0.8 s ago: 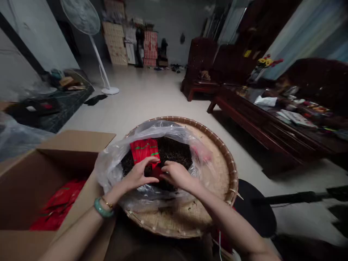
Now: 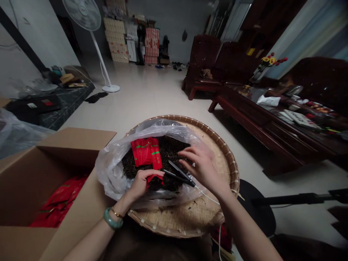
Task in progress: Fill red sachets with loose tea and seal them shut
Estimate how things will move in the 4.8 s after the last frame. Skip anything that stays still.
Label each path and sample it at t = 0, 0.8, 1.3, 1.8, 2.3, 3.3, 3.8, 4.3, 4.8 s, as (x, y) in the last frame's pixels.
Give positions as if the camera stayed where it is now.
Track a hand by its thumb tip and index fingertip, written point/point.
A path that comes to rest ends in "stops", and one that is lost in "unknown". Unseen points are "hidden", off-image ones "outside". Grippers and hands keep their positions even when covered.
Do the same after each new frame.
red foil tea sachet: (155, 179) (159, 184) (161, 185) (160, 185) (158, 184) (158, 185) (155, 185) (154, 186) (155, 180)
left hand: (159, 179)/(162, 176) (165, 181)/(164, 178) (166, 195)/(163, 187) (164, 195)/(161, 185) (157, 198)/(154, 193) (162, 178)/(160, 177) (156, 175)/(155, 176) stops
right hand: (181, 162)/(177, 156) (163, 172)/(164, 174) (158, 169)/(163, 173) (157, 171)/(164, 176) (161, 167)/(168, 174) (156, 180)/(159, 174) (157, 177)/(160, 177) (160, 173)/(161, 178) (163, 181)/(157, 172)

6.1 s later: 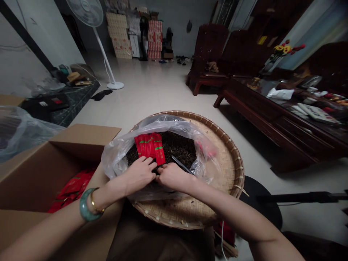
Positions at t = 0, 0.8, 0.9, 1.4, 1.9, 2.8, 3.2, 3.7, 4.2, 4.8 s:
red foil tea sachet: (156, 175) (157, 175) (158, 174) (159, 173) (159, 179) (162, 185) (162, 191) (159, 185) stops
black corded handheld heat sealer: (182, 165) (182, 165) (182, 165) (182, 165) (182, 165) (182, 165) (182, 165) (178, 169) (177, 167) (173, 170)
left hand: (152, 176)/(152, 178) (155, 174)/(155, 175) (155, 174)/(157, 175) (159, 170)/(159, 159) (160, 167)/(158, 166) (168, 178)/(167, 176) (174, 185)/(172, 180) (171, 179)/(167, 178) (169, 179)/(167, 177) (170, 178)/(167, 175)
right hand: (161, 179)/(160, 179) (159, 175)/(161, 172) (159, 177)/(162, 176) (163, 168)/(165, 166) (165, 167)/(166, 169) (160, 172)/(162, 172) (158, 172)/(164, 177) (174, 170)/(174, 163) (180, 173)/(178, 164) (173, 178)/(168, 167)

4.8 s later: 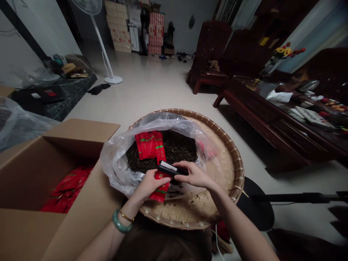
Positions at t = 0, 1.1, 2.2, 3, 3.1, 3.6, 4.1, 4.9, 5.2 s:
red foil tea sachet: (160, 186) (161, 185) (156, 178) hidden hidden hidden hidden hidden hidden
red foil tea sachet: (161, 153) (161, 153) (161, 153) (154, 153) (152, 160) (158, 171) (160, 172) (166, 174) (162, 171)
black corded handheld heat sealer: (175, 170) (174, 170) (176, 173) (185, 171) stops
left hand: (172, 179)/(169, 175) (172, 181)/(167, 178) (162, 176)/(159, 173) (140, 159)/(139, 154) (137, 157)/(141, 154) (163, 175)/(160, 167) (159, 175)/(159, 168) (156, 169)/(161, 168) (157, 170)/(153, 158)
right hand: (175, 178)/(170, 167) (174, 175)/(170, 168) (171, 156)/(165, 158) (163, 154)/(160, 153) (161, 156)/(157, 154) (164, 162)/(160, 153) (169, 167)/(164, 170) (167, 176)/(161, 175) (170, 173)/(161, 177)

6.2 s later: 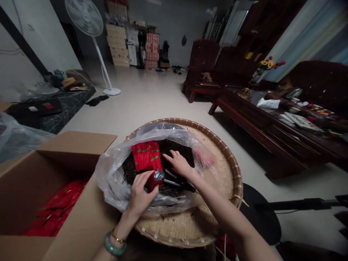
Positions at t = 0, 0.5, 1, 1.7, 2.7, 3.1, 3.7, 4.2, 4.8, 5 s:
handful of loose dark tea leaves: hidden hidden hidden (174, 155) (174, 161) (171, 166) (166, 171) hidden hidden hidden
right hand: (174, 167)/(164, 154) (172, 166)/(164, 158) (171, 165)/(165, 160) (171, 159)/(171, 153) (178, 153)/(172, 153) (179, 153)/(169, 156) (174, 159)/(161, 160) (163, 172)/(154, 164) (166, 167)/(162, 160) (165, 171)/(162, 158)

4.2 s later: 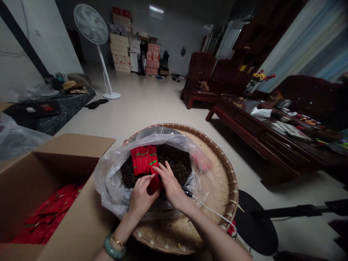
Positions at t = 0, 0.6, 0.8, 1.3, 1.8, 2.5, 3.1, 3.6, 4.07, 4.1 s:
red foil tea sachet: (155, 183) (155, 184) (155, 184) (155, 184) (155, 184) (155, 184) (158, 183) (159, 183) (161, 191) (161, 191)
left hand: (156, 186)/(156, 175) (156, 187)/(155, 175) (156, 187)/(156, 175) (158, 186)/(156, 173) (158, 188)/(156, 174) (159, 188)/(155, 175) (158, 190)/(156, 177) (156, 194)/(156, 178) (160, 193)/(164, 189) (160, 192)/(164, 191)
right hand: (162, 175)/(153, 167) (165, 171)/(161, 164) (164, 174)/(161, 162) (164, 177)/(163, 163) (163, 181)/(162, 168) (165, 176)/(164, 166) (162, 181)/(166, 188) (167, 183)/(166, 178) (164, 196)/(164, 189) (164, 196)/(164, 189)

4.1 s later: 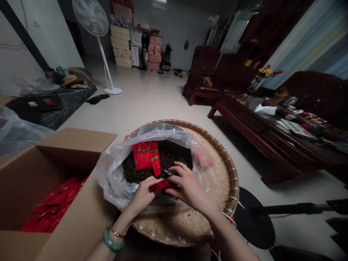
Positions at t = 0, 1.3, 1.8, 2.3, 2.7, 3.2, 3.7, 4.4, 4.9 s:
left hand: (161, 188)/(165, 186) (170, 191)/(167, 186) (161, 179)/(162, 179) (155, 183)/(161, 179) (158, 184)/(162, 183) (158, 184)/(161, 184) (163, 185)/(164, 185) stops
right hand: (166, 191)/(165, 184) (164, 179)/(168, 178) (164, 181)/(170, 178) (165, 186)/(166, 188) (175, 167)/(171, 163) (177, 162)/(172, 160) (169, 173)/(168, 169) (162, 178)/(166, 176) (169, 176)/(163, 176)

